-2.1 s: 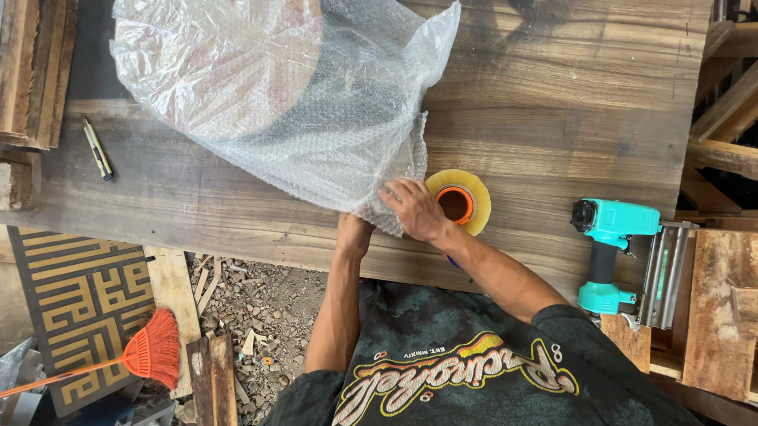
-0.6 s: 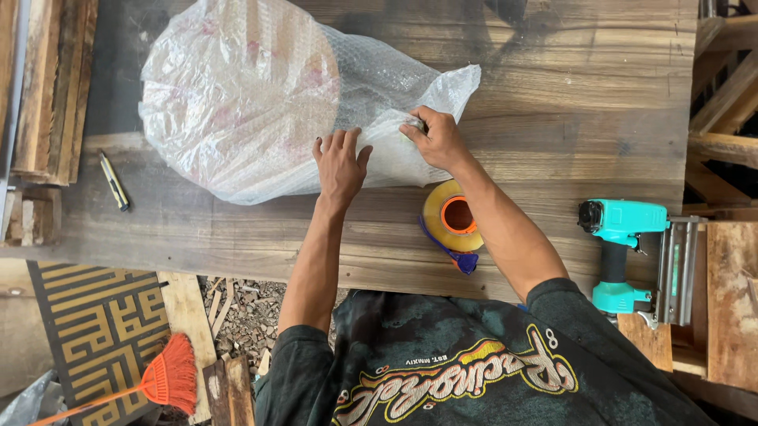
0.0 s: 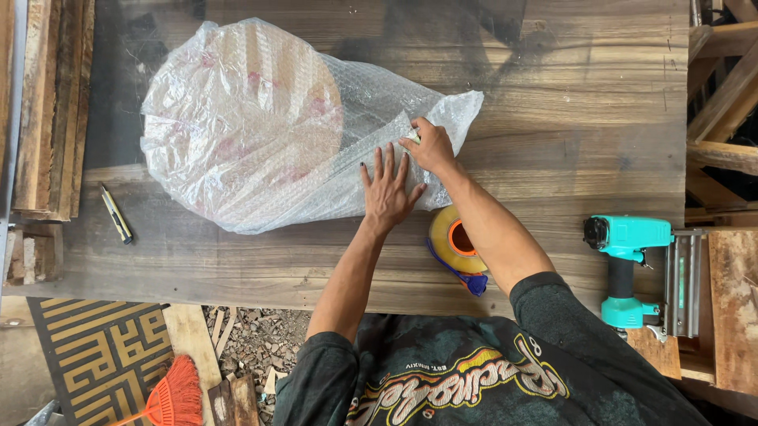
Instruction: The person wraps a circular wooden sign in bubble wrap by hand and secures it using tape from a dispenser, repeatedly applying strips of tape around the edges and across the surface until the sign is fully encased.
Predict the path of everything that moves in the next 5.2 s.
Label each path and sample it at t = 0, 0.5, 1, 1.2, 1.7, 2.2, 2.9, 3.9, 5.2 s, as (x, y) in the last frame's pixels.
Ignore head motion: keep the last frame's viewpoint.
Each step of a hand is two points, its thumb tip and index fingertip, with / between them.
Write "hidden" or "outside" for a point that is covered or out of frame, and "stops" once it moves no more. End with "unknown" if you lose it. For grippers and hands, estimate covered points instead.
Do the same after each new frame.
bubble wrap around a round wooden sign: (294, 133) (291, 130) (298, 132) (298, 132) (301, 137) (294, 136) (285, 129) (281, 122) (282, 123)
blue and orange tape dispenser with tape roll: (456, 244) (456, 244) (467, 234) (466, 235) (488, 255) (493, 229) (404, 150) (410, 127) (404, 101)
left hand: (426, 183)/(405, 155) (415, 167)/(402, 151) (417, 163)/(402, 142) (418, 166)/(403, 144) (403, 173)/(395, 152) (389, 155)/(387, 152) (388, 153)/(382, 149) (403, 193)/(390, 154) (402, 179)/(397, 158)
right hand: (399, 138)/(411, 125) (415, 170)/(414, 150) (425, 260)/(446, 222) (438, 268)/(446, 225) (477, 270)/(492, 220) (485, 247)/(511, 192) (385, 193)/(430, 135) (399, 137)/(428, 103) (399, 103)/(430, 70)

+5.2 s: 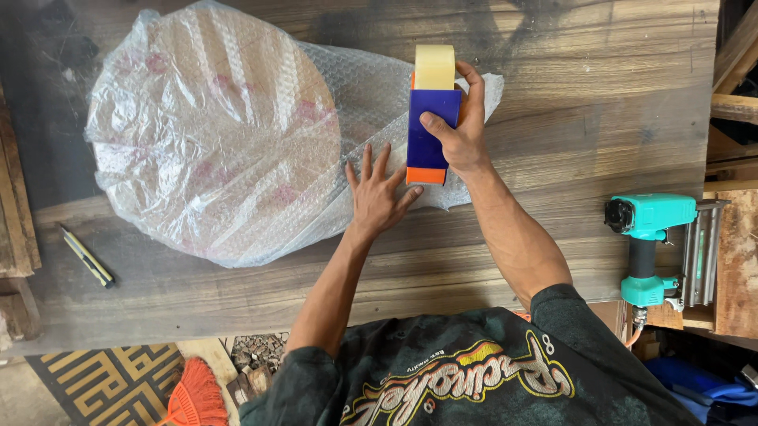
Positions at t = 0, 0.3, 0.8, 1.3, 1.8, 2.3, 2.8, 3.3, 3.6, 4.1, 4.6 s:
bubble wrap around a round wooden sign: (272, 137) (273, 137) (276, 137) (278, 139) (277, 139) (273, 147) (269, 170) stops
blue and orange tape dispenser with tape roll: (432, 114) (435, 108) (430, 44) (419, 53) (420, 51) (423, 33) (434, 96) (453, 65) (452, 68) (453, 57) (468, 35)
left hand: (421, 189)/(410, 161) (415, 180)/(412, 178) (415, 177)/(398, 159) (411, 148)/(407, 133) (440, 170)/(421, 139) (438, 178)/(419, 151) (436, 223)/(415, 195) (436, 220)/(418, 183) (432, 192)/(419, 167) (420, 133)/(421, 136) (425, 133)/(423, 133)
right hand: (424, 115)/(454, 65) (429, 100)/(460, 55) (418, 36)/outside (403, 58)/(438, 16) (408, 45)/(442, 7) (411, 26)/outside (407, 101)/(456, 65) (443, 53)/(481, 26) (430, 71)/(479, 36) (418, 87)/(473, 44) (418, 73)/(464, 30)

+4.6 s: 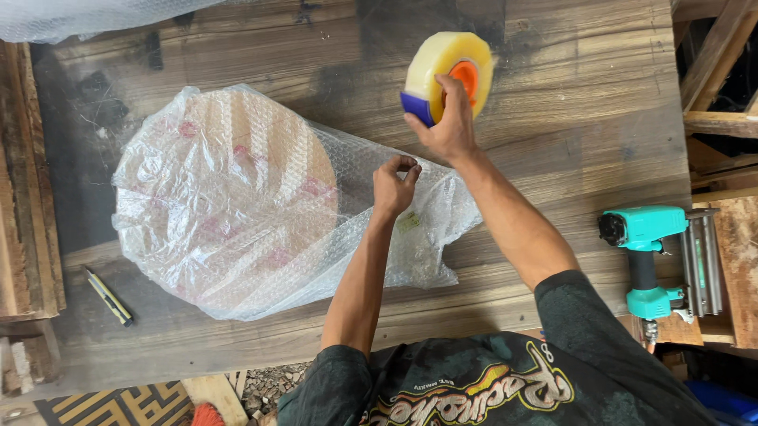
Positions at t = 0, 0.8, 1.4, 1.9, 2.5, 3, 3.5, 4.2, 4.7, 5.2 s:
blue and orange tape dispenser with tape roll: (448, 80) (467, 120) (468, 118) (466, 116) (511, 149) (459, 198) (356, 239) (386, 226) (376, 265) (347, 278)
left hand: (418, 167)/(416, 166) (412, 178)/(393, 153) (424, 212)/(418, 205) (427, 235)/(416, 212) (458, 234)/(437, 209) (426, 252)/(429, 255) (340, 304)/(345, 301) (217, 363)/(226, 361) (221, 335)/(228, 333) (221, 332)/(226, 328)
right hand: (406, 115)/(442, 78) (426, 152)/(430, 124) (416, 194)/(413, 179) (451, 155)/(462, 124) (499, 149)/(501, 141) (447, 196)/(459, 197) (337, 240)/(353, 235) (369, 227)/(391, 221) (353, 270)/(378, 264) (321, 290)/(345, 279)

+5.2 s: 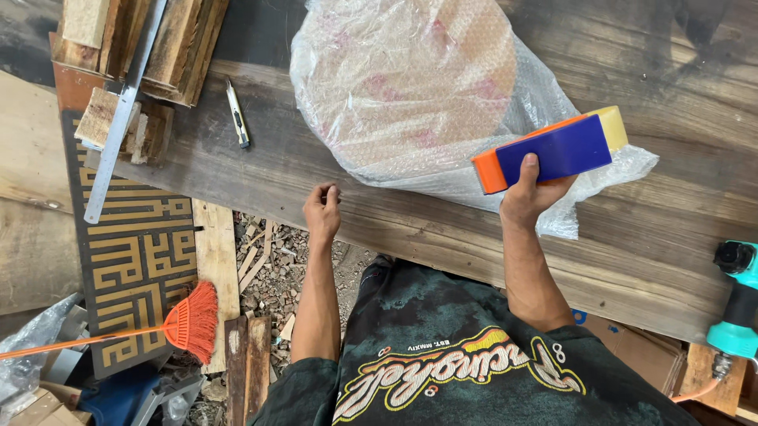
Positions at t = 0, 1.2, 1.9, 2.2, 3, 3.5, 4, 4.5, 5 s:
blue and orange tape dispenser with tape roll: (551, 150) (568, 135) (546, 109) (543, 112) (542, 111) (601, 95) (652, 93) (651, 91) (642, 89)
left hand: (333, 188)/(336, 187) (356, 166)/(328, 153) (479, 171)/(463, 140) (495, 179)/(469, 130) (513, 163)/(478, 111) (517, 163)/(480, 112) (512, 163)/(478, 109) (510, 140)/(498, 104) (576, 153)/(549, 109)
right hand: (524, 149)/(557, 146) (539, 130)/(576, 127) (519, 110)/(547, 114) (509, 112)/(543, 114) (543, 84)/(555, 101) (596, 72)/(613, 86) (657, 79)/(669, 84) (609, 86)/(649, 89) (597, 90)/(638, 90)

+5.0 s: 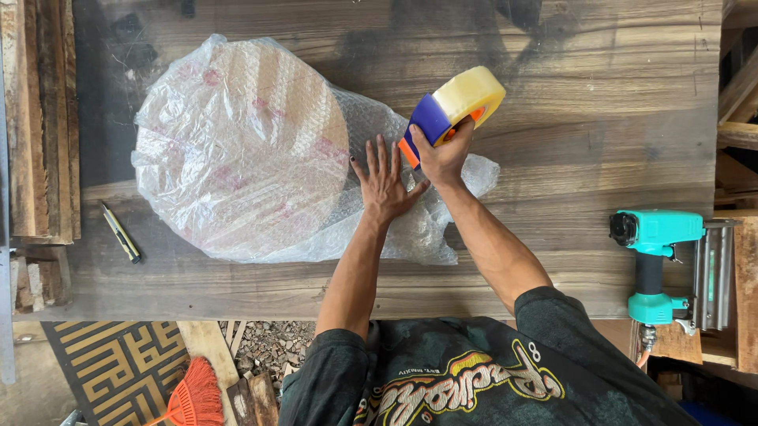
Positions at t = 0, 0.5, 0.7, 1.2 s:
left hand: (429, 182)/(396, 143) (403, 162)/(396, 151) (401, 154)/(399, 155) (399, 151)/(399, 153)

